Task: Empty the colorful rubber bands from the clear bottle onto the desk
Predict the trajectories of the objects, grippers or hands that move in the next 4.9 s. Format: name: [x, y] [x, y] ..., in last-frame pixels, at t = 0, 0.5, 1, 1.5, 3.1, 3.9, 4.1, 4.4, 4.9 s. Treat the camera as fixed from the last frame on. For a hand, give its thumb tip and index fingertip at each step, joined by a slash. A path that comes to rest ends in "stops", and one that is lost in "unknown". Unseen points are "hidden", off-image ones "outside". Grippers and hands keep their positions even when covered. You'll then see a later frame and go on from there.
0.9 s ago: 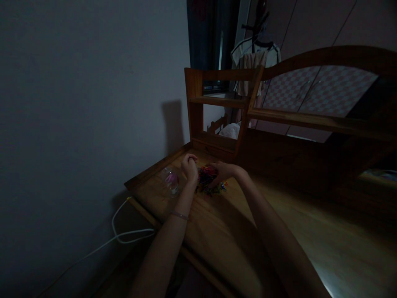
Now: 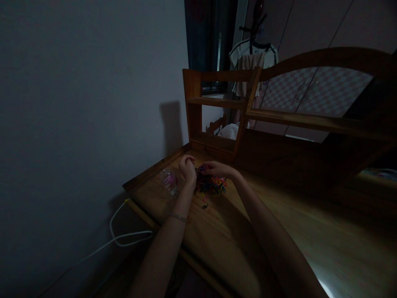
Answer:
left hand: [190, 162]/[194, 160] [190, 162]/[194, 160] [191, 161]/[195, 160] [191, 161]/[195, 160] [204, 162]/[205, 168] [199, 164]/[197, 167] unknown
right hand: [203, 172]/[200, 170] [203, 184]/[198, 180] [212, 166]/[209, 161] [219, 175]/[213, 172] [212, 177]/[210, 174] [222, 171]/[218, 174] [216, 172]/[211, 174] [218, 167]/[211, 168] [208, 193]/[201, 171]

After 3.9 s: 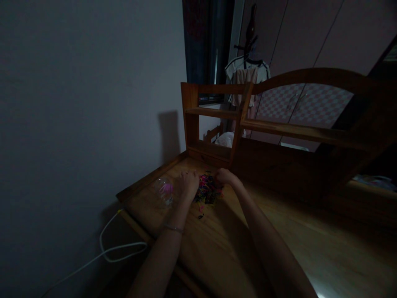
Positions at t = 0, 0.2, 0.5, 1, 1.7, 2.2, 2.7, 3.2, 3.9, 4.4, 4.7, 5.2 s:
pile of colorful rubber bands: [208, 189] [207, 191] [206, 191] [201, 193] [207, 190] [207, 191] [206, 191] [206, 190] [207, 192] [207, 190] stops
right hand: [218, 180]/[215, 182] [213, 181]/[207, 182] [214, 176]/[208, 176] [204, 203]/[198, 180] [211, 177]/[202, 173] [217, 199]/[207, 179] [210, 190]/[206, 184] [212, 182]/[208, 178] [214, 184]/[208, 182] [231, 201]/[232, 197] [231, 205]/[227, 199] [225, 198]/[223, 194]

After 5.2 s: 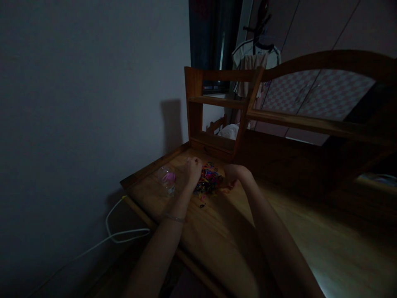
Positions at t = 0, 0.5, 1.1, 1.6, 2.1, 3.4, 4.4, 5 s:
pile of colorful rubber bands: [210, 180] [209, 183] [205, 181] [207, 181] [208, 183] [208, 181] [202, 181] [208, 180]
left hand: [198, 159]/[201, 162] [197, 158]/[201, 161] [196, 156]/[199, 158] [196, 155]/[199, 158] [196, 155]/[199, 158] [203, 162]/[206, 166] [187, 154]/[194, 157] [187, 154]/[195, 157]
right hand: [227, 189]/[225, 186] [208, 175]/[204, 174] [210, 199]/[199, 167] [204, 195]/[196, 181] [207, 183]/[201, 175] [211, 187]/[207, 170] [197, 189]/[194, 173] [209, 164]/[205, 161]

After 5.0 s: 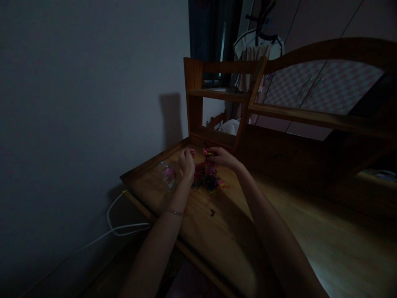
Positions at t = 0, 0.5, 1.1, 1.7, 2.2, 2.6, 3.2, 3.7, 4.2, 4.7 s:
right hand: [209, 159]/[205, 156] [211, 174]/[205, 158] [204, 176]/[202, 169] [198, 171]/[195, 164] [201, 177]/[199, 170] [207, 161]/[204, 161] [210, 182]/[205, 171] [210, 162]/[206, 163] [205, 183]/[199, 167] [206, 169]/[203, 166]

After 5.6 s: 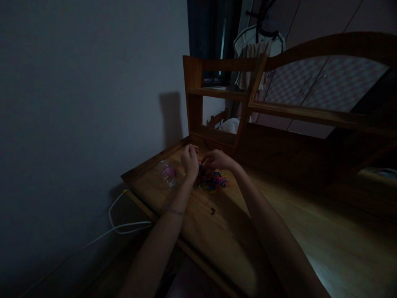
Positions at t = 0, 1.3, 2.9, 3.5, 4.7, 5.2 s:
pile of colorful rubber bands: [211, 179] [208, 174] [210, 176] [204, 174] stops
left hand: [192, 146]/[199, 149] [204, 191]/[210, 186] [196, 169]/[197, 168] [204, 186]/[210, 183] [170, 200]/[149, 184] [177, 184]/[162, 174]
right hand: [208, 168]/[203, 165] [219, 151]/[215, 152] [227, 172]/[226, 177] [222, 167]/[218, 166] unknown

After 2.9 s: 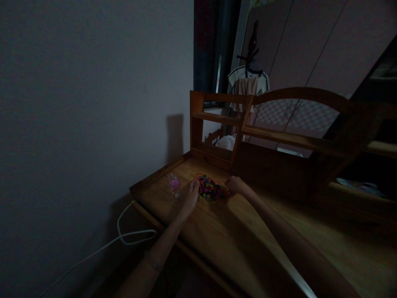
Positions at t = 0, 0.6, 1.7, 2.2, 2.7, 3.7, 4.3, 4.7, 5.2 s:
clear plastic bottle: [174, 185] [174, 185] [174, 185] [172, 187] [173, 187] [254, 228] [254, 218] [215, 213] [201, 229]
pink bottle cap: [175, 183] [175, 183] [175, 183] [175, 183] [175, 183] [175, 183] [185, 192] [194, 202] [190, 209]
left hand: [198, 181]/[199, 180] [206, 196]/[211, 194] [179, 207]/[162, 193] [182, 195]/[169, 185] [183, 192]/[173, 186] [247, 236]/[264, 226] unknown
right hand: [225, 184]/[225, 189] [221, 180]/[217, 179] unknown

